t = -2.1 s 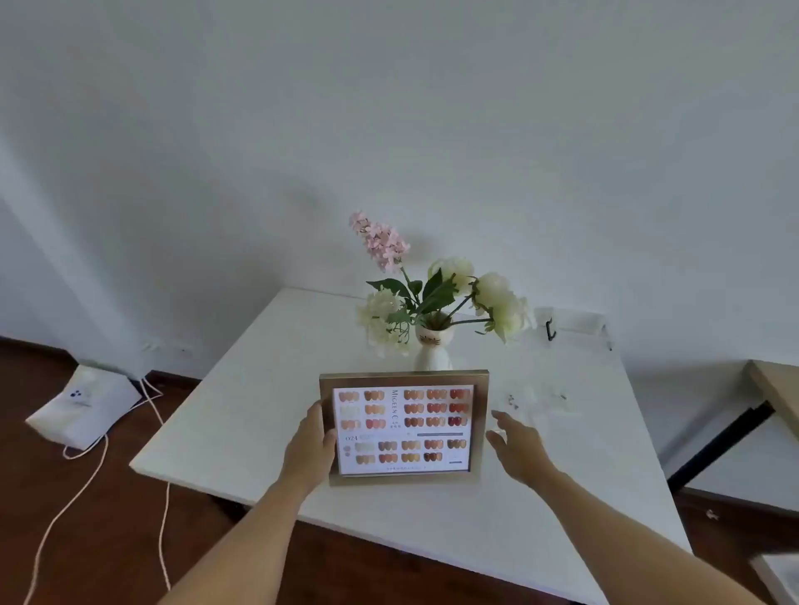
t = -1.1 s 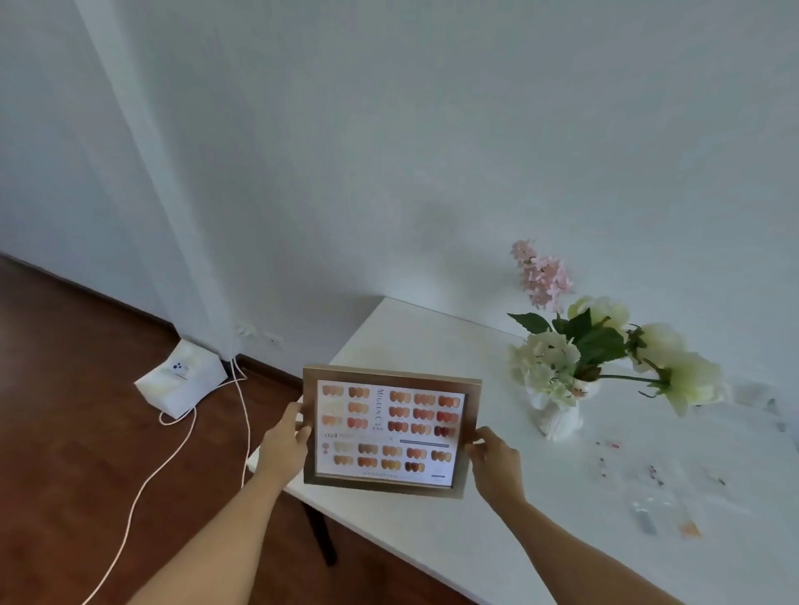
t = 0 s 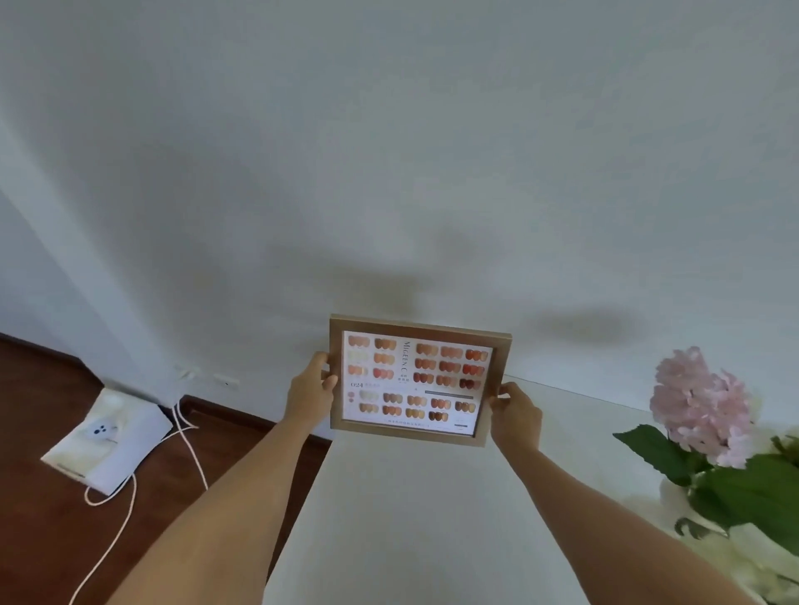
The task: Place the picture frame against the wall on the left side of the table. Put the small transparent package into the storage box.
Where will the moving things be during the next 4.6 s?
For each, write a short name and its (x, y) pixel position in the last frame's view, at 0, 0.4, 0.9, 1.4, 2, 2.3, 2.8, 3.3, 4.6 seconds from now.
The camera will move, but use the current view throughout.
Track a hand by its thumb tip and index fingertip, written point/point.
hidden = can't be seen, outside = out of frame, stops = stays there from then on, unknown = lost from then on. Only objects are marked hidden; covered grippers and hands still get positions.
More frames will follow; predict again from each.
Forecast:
wooden picture frame with nail color chart: (416, 380) (433, 350) (438, 328) (437, 325) (490, 339) stops
small clear packet with dark beads: (711, 568) (711, 568) (711, 568) (711, 568) (711, 568) (711, 568) (711, 568) hidden (743, 598)
left hand: (338, 373)/(335, 363) (367, 340)/(367, 332) (373, 320)/(373, 312) (376, 326)/(368, 308) (397, 384)/(387, 356) (444, 458)/(435, 427) outside outside outside
right hand: (498, 397)/(494, 391) (509, 369)/(506, 365) (505, 353)/(501, 348) (497, 355)/(511, 344) (510, 437)/(530, 418) (569, 545)/(585, 516) outside outside outside

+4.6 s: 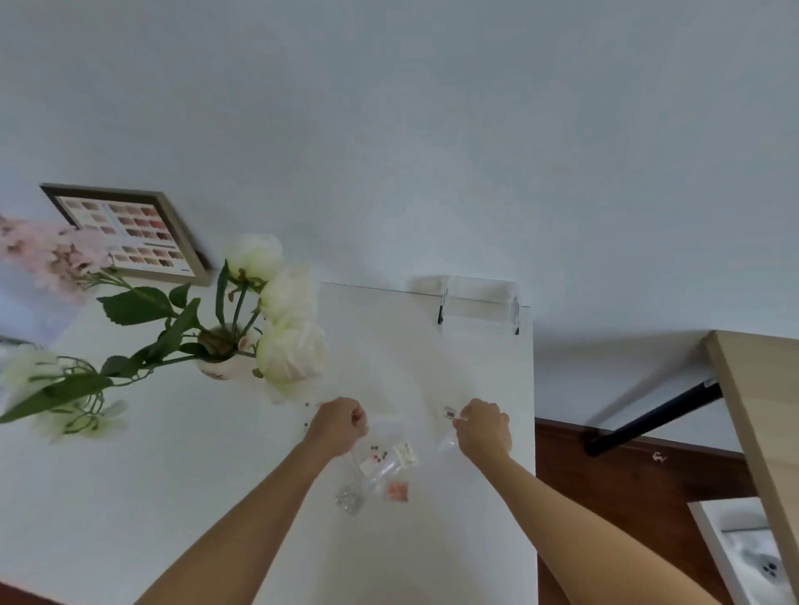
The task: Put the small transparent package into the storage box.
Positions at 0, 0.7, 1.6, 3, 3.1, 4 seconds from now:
small clear packet with dark beads: (372, 424) (468, 282) hidden hidden hidden hidden
small clear packet with metallic charms: (449, 419) (539, 293) (467, 315) stops
small clear packet with silver pieces: (350, 500) (350, 500) hidden (353, 492) (356, 501) (379, 472)
small clear packet with pale gold pieces: (404, 454) (404, 454) (404, 454) (408, 440) (415, 450) (431, 438)
left hand: (364, 427)/(362, 426) (445, 291)/(448, 291) (423, 357)/(418, 336) (326, 497)/(327, 472) (334, 510)/(343, 475) (355, 466)/(359, 465)
right hand: (462, 417)/(465, 412) (561, 305)/(556, 302) (478, 298)/(476, 285) (409, 441)/(419, 431) (415, 451)/(427, 439) (422, 444)/(429, 439)

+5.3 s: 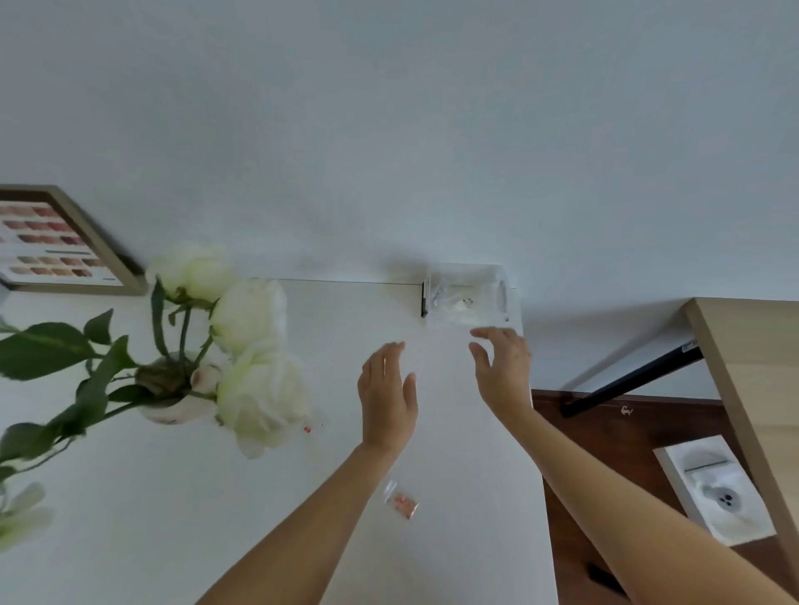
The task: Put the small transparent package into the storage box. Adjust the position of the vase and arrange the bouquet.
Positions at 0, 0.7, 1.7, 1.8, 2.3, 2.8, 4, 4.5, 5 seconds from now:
white vase with pink and white bouquet: (166, 380) (166, 380) (166, 380) (166, 380) (166, 380) (166, 380) (166, 380) (172, 364) (196, 313)
small clear packet with orange pieces: (402, 501) (402, 504) (451, 467) (458, 451) (494, 319) (481, 303) stops
small clear packet with red beads: (308, 428) hidden (356, 481) (374, 459) (468, 313) (467, 299) hidden hidden hidden
left hand: (408, 375)/(402, 347) (326, 484)/(334, 463) (359, 484)/(349, 459) (381, 463)/(364, 437) (437, 294)/(441, 290) (442, 277)/(438, 254) (196, 433)/(190, 409) (208, 405)/(198, 382) (220, 354)/(211, 337)
right hand: (475, 346)/(472, 335) (403, 513)/(403, 484) (459, 468)/(459, 469) (463, 455)/(466, 457) (516, 319)/(508, 327) (514, 295)/(512, 284) (241, 435)/(252, 409) (232, 417)/(247, 376) (276, 370)/(262, 330)

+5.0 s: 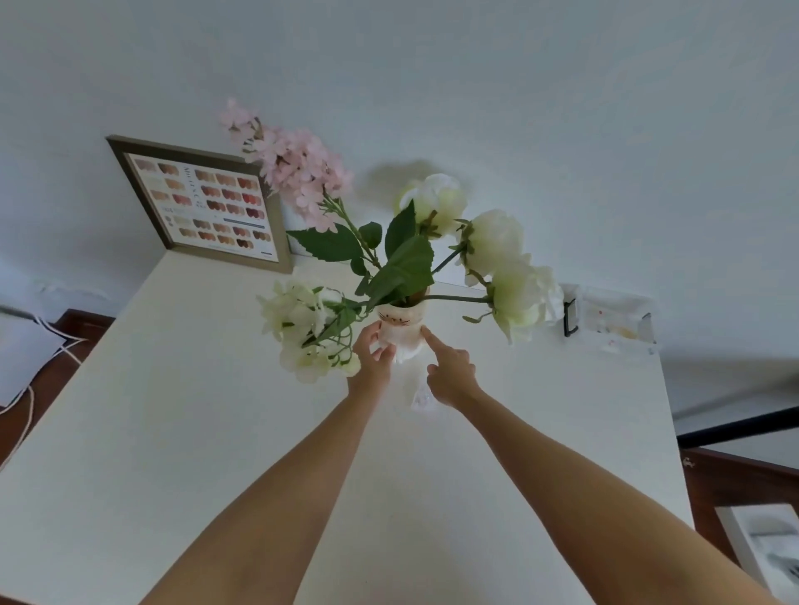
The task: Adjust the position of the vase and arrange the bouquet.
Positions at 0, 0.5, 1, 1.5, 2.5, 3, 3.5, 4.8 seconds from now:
white vase with pink and white bouquet: (401, 299) (401, 281) (401, 278) (406, 273) (406, 273) (406, 273) (406, 273) (409, 255)
small clear packet with tiny colored gems: (422, 394) (422, 394) (422, 394) (426, 398) (613, 320) (624, 319) stops
left hand: (391, 342)/(379, 323) (395, 323)/(384, 307) (395, 326)/(382, 304) (408, 403)/(405, 379) (604, 326)/(596, 311) (491, 354)/(494, 349) (318, 323)/(240, 279) (342, 146)/(340, 130)
right hand: (436, 365)/(425, 324) (429, 342)/(425, 305) (427, 343)/(425, 306) (435, 404)/(445, 384) (651, 318)/(664, 317) (545, 337)/(542, 333) (483, 292)/(508, 279) (486, 206)/(486, 196)

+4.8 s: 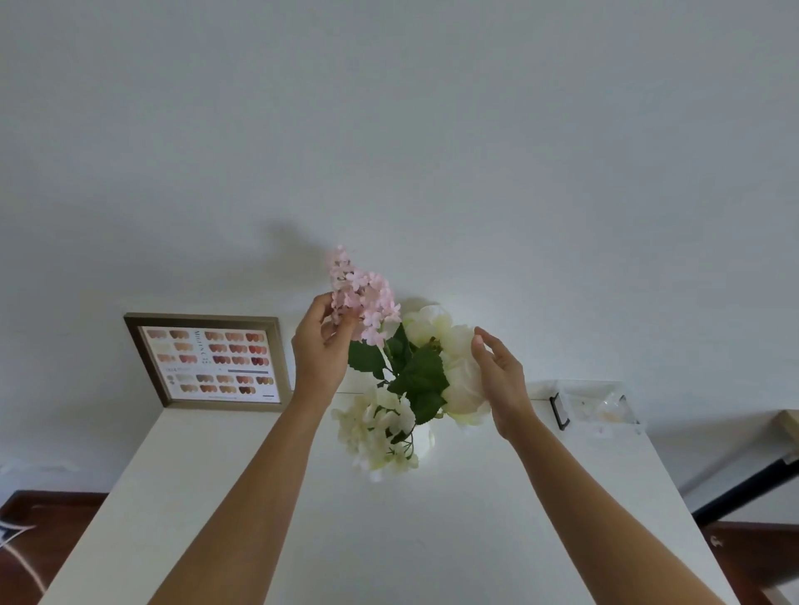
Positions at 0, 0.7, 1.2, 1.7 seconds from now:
left hand: (356, 310)/(352, 298) (387, 355)/(381, 349) (342, 354)/(332, 340) (341, 356)/(382, 365)
right hand: (474, 337)/(470, 327) (479, 339)/(471, 331) (483, 344)/(493, 330) (472, 344)/(486, 337)

